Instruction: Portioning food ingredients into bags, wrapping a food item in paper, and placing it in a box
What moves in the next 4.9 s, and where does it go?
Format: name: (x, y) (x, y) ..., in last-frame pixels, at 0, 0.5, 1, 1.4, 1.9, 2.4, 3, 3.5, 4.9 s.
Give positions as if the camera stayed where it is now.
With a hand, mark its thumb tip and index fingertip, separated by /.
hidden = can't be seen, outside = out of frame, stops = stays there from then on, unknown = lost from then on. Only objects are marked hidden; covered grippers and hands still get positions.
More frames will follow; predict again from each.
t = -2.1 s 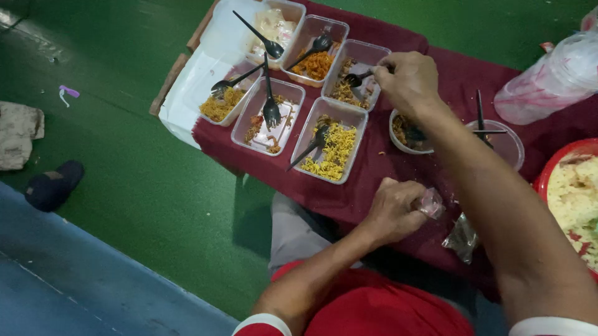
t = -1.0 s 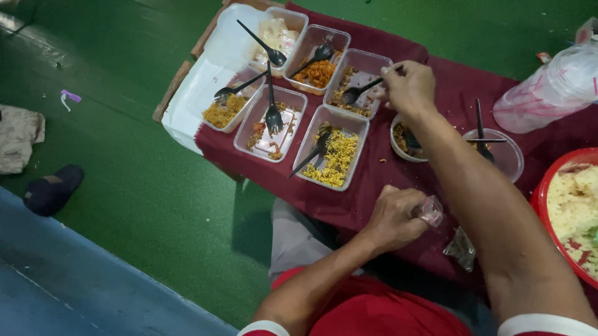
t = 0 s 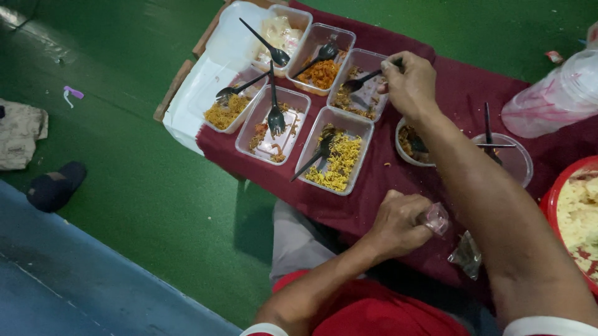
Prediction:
black plastic spork: (369, 77) (373, 85) (373, 85) (377, 82) (405, 78) (483, 117) (503, 199) (492, 207) (455, 220)
small clear zip bag: (435, 218) (436, 218) (436, 218) (435, 219) (434, 217) (417, 209) (427, 211) (423, 210) (415, 210)
left hand: (436, 221)/(424, 223) (446, 221)/(423, 223) (440, 219)/(420, 223) (436, 221)/(427, 222) (441, 221)/(429, 222) (443, 216)/(424, 217) (437, 213)/(415, 218) (435, 217)/(416, 218) (445, 221)/(426, 208)
right hand: (384, 64)/(383, 66) (388, 69)/(388, 78) (391, 70)/(389, 77) (400, 66)/(397, 75) (439, 60)/(434, 69) (527, 100)/(523, 113) (547, 191)/(544, 191) (529, 202)/(529, 199) (456, 228)/(461, 215)

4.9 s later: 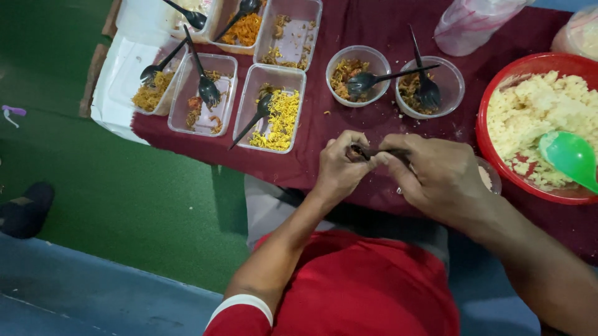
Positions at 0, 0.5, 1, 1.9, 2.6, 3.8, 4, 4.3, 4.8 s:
black plastic spork: (378, 152) (379, 144) (396, 143) (386, 149) (391, 141) (385, 154) (386, 156) (388, 151) (386, 158)
left hand: (385, 158)/(365, 149) (381, 157)/(367, 145) (379, 156)/(366, 150) (381, 160)/(367, 142) (379, 158)/(364, 137) (376, 159)/(360, 148) (377, 160)/(362, 152) (382, 160)/(351, 163) (378, 162)/(365, 155)
right hand: (380, 160)/(384, 146) (389, 139)/(392, 131) (406, 143)/(409, 138) (394, 153)/(398, 138) (406, 143)/(406, 136) (397, 160)/(399, 146) (395, 161)/(398, 147) (398, 156)/(403, 145) (393, 164)/(397, 151)

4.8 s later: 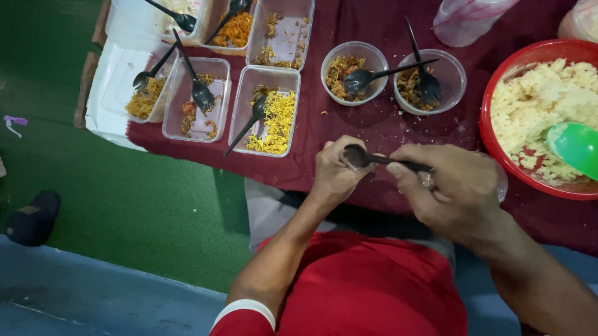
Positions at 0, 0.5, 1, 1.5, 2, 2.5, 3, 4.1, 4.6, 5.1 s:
black plastic spork: (385, 161) (403, 139) outside (279, 4) (279, 18) (288, 17) (308, 7) (399, 144) (387, 165) (391, 144)
small clear zip bag: (351, 159) (354, 158) (360, 157) (361, 161) (363, 160) (364, 160) (358, 157) stops
right hand: (392, 167)/(396, 153) (422, 140)/(426, 129) outside outside outside/(288, 9) outside/(300, 14) outside (420, 139)/(416, 135) (398, 175)/(400, 160) (410, 150)/(410, 136)

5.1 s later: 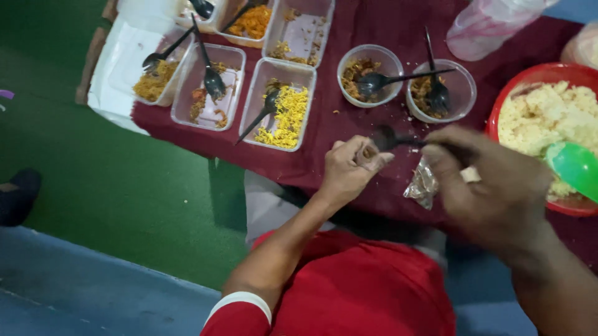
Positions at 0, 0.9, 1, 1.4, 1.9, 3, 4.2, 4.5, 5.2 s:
black plastic spork: (411, 142) (294, 9) (293, 17) (294, 16) (298, 15) (310, 18) (415, 78) (428, 118) (407, 147)
left hand: (390, 157)/(372, 158) (377, 153)/(365, 158) (378, 151)/(370, 155) (383, 152)/(369, 157) (379, 154)/(373, 154) (380, 153)/(374, 154) (382, 149)/(366, 153) (377, 150)/(369, 149) (389, 157)/(372, 145)
right hand: (431, 149)/(431, 136) (298, 12)/(307, 21) outside/(302, 13) outside/(306, 11) outside/(318, 13) (328, 1)/(332, 13) (436, 60)/(422, 78) (452, 103)/(445, 106) (419, 149)/(423, 136)

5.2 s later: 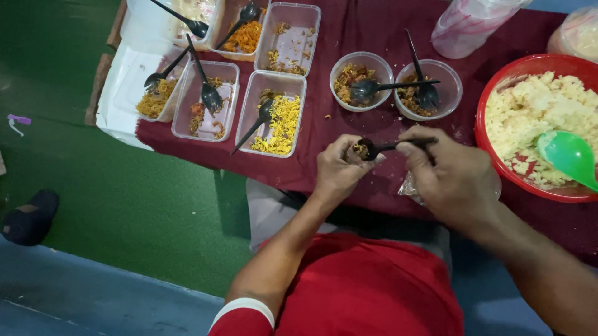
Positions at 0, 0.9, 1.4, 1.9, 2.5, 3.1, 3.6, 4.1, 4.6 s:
black plastic spork: (392, 146) (386, 162) (380, 160) (358, 60) (293, 54) stops
small clear zip bag: (357, 152) (355, 154) (353, 156) (353, 156) (354, 153) (354, 155) (360, 160) (373, 174) (372, 183)
left hand: (381, 157)/(364, 147) (378, 159)/(365, 150) (374, 162)/(363, 154) (378, 157)/(361, 157) (376, 154)/(362, 154) (377, 154)/(364, 155) (385, 160)/(371, 161) (383, 176)/(379, 168) (385, 191)/(383, 161)
right hand: (406, 148)/(409, 134) (391, 174)/(395, 156) (388, 170)/(391, 154) (372, 45)/(376, 49) (331, 21)/(341, 3) unknown

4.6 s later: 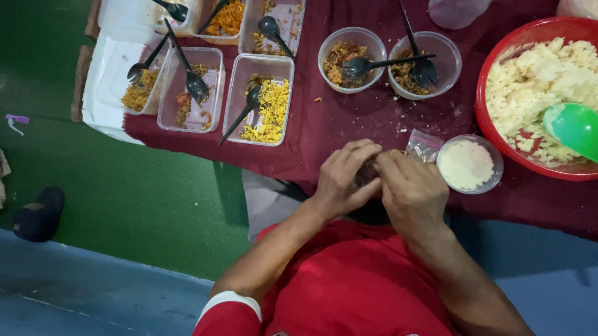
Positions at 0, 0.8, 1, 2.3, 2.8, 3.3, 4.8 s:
small clear zip bag: (368, 170) (366, 172) (366, 173) (377, 161) (386, 150) (388, 144) (382, 144)
left hand: (383, 178)/(379, 147) (363, 160)/(365, 153) (363, 159)/(366, 154) (371, 167)/(367, 147) (371, 165)/(370, 152) (365, 169)/(372, 163) (364, 148)/(367, 139)
right hand: (382, 163)/(377, 156) (378, 168)/(380, 161) (376, 166)/(378, 158) (400, 155)/(401, 142) (404, 145)/(409, 130) (378, 168)/(377, 156) (367, 168)/(373, 160)

